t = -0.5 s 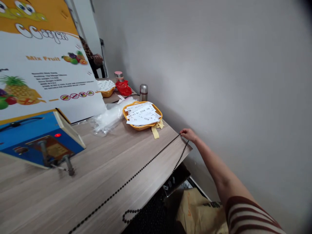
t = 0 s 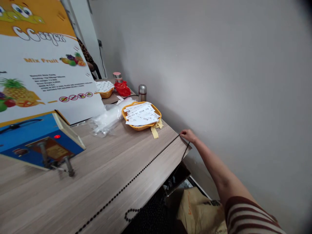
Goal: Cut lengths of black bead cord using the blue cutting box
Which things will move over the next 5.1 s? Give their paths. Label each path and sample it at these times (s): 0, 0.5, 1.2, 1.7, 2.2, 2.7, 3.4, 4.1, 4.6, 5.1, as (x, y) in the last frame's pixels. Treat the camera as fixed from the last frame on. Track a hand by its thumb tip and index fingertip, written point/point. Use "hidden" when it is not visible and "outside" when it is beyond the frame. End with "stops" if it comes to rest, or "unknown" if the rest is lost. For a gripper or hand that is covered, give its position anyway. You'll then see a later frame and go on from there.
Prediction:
black bead cord: (134, 177) (79, 230) outside outside outside outside outside outside outside outside
right hand: (181, 135)/(180, 136) (134, 167)/(134, 168) (75, 186)/(71, 188) (72, 174)/(70, 176) (81, 174)/(81, 174) outside outside outside outside (73, 182)/(80, 177)

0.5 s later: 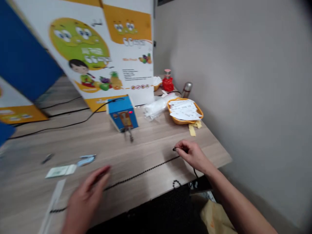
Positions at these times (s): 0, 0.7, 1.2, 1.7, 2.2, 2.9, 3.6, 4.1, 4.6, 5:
black bead cord: (141, 173) (135, 178) (136, 177) (135, 177) (123, 193) (119, 206) (127, 191) (116, 200) (124, 184) (144, 165)
left hand: (115, 175)/(116, 168) (130, 149)/(131, 149) (127, 140)/(128, 140) (123, 143)/(125, 144) (88, 208)/(87, 204) (98, 218)/(101, 212) outside outside (91, 176)/(97, 173) (123, 141)/(125, 142)
right hand: (179, 150)/(177, 150) (138, 146)/(136, 146) (135, 138)/(133, 138) (139, 140)/(139, 140) (155, 223)/(155, 219) (151, 223)/(150, 220) (74, 211)/(76, 213) (50, 221)/(51, 223) (142, 142)/(143, 141) (134, 136)/(134, 137)

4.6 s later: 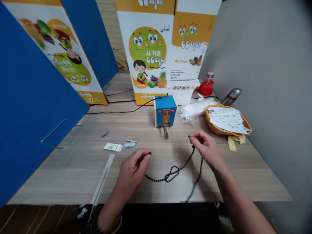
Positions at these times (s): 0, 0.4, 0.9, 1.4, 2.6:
black bead cord: (172, 174) (181, 162) (182, 161) (182, 161) (183, 186)
left hand: (148, 157)/(150, 156) (164, 134)/(165, 136) (166, 134)/(167, 135) (166, 134)/(167, 135) (156, 177)/(165, 157)
right hand: (188, 140)/(188, 139) (173, 132)/(173, 133) (172, 133)/(171, 135) (171, 133)/(170, 135) (190, 146)/(183, 148)

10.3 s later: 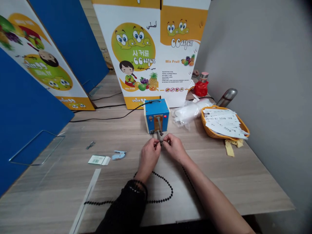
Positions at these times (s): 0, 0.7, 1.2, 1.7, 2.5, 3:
black bead cord: (163, 200) (137, 209) (162, 184) (155, 210) (165, 169) (165, 169)
left hand: (158, 144)/(159, 144) outside unknown
right hand: (165, 143)/(165, 143) (150, 191)/(150, 186) (147, 208)/(149, 208) (124, 213)/(124, 213) (166, 142)/(165, 143) (165, 141)/(164, 143)

